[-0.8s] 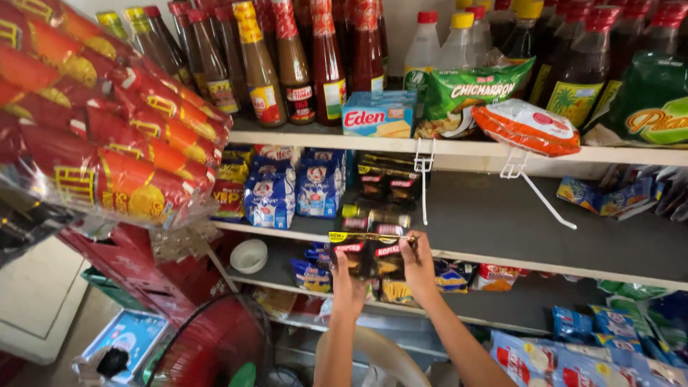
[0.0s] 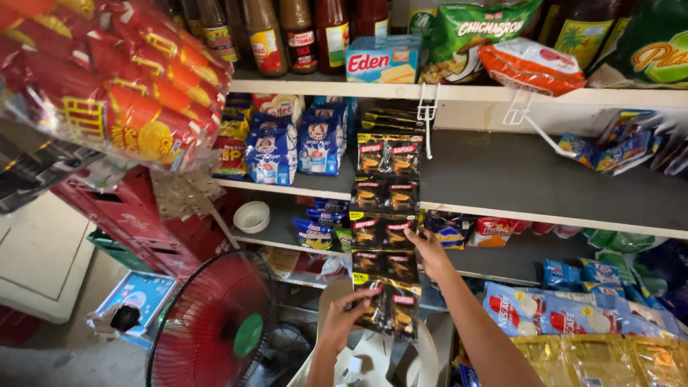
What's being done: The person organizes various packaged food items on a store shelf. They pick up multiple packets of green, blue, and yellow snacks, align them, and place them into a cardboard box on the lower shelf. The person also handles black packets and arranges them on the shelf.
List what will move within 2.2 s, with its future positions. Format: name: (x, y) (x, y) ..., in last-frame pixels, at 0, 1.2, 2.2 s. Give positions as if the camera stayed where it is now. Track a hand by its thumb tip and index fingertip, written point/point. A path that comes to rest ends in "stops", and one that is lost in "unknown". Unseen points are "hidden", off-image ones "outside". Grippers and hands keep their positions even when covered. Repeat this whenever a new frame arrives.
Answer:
left hand: (368, 299)/(371, 291) (340, 284)/(346, 251) (355, 268)/(353, 255)
right hand: (406, 229)/(420, 229) (416, 203)/(415, 203) (409, 242)/(411, 237)

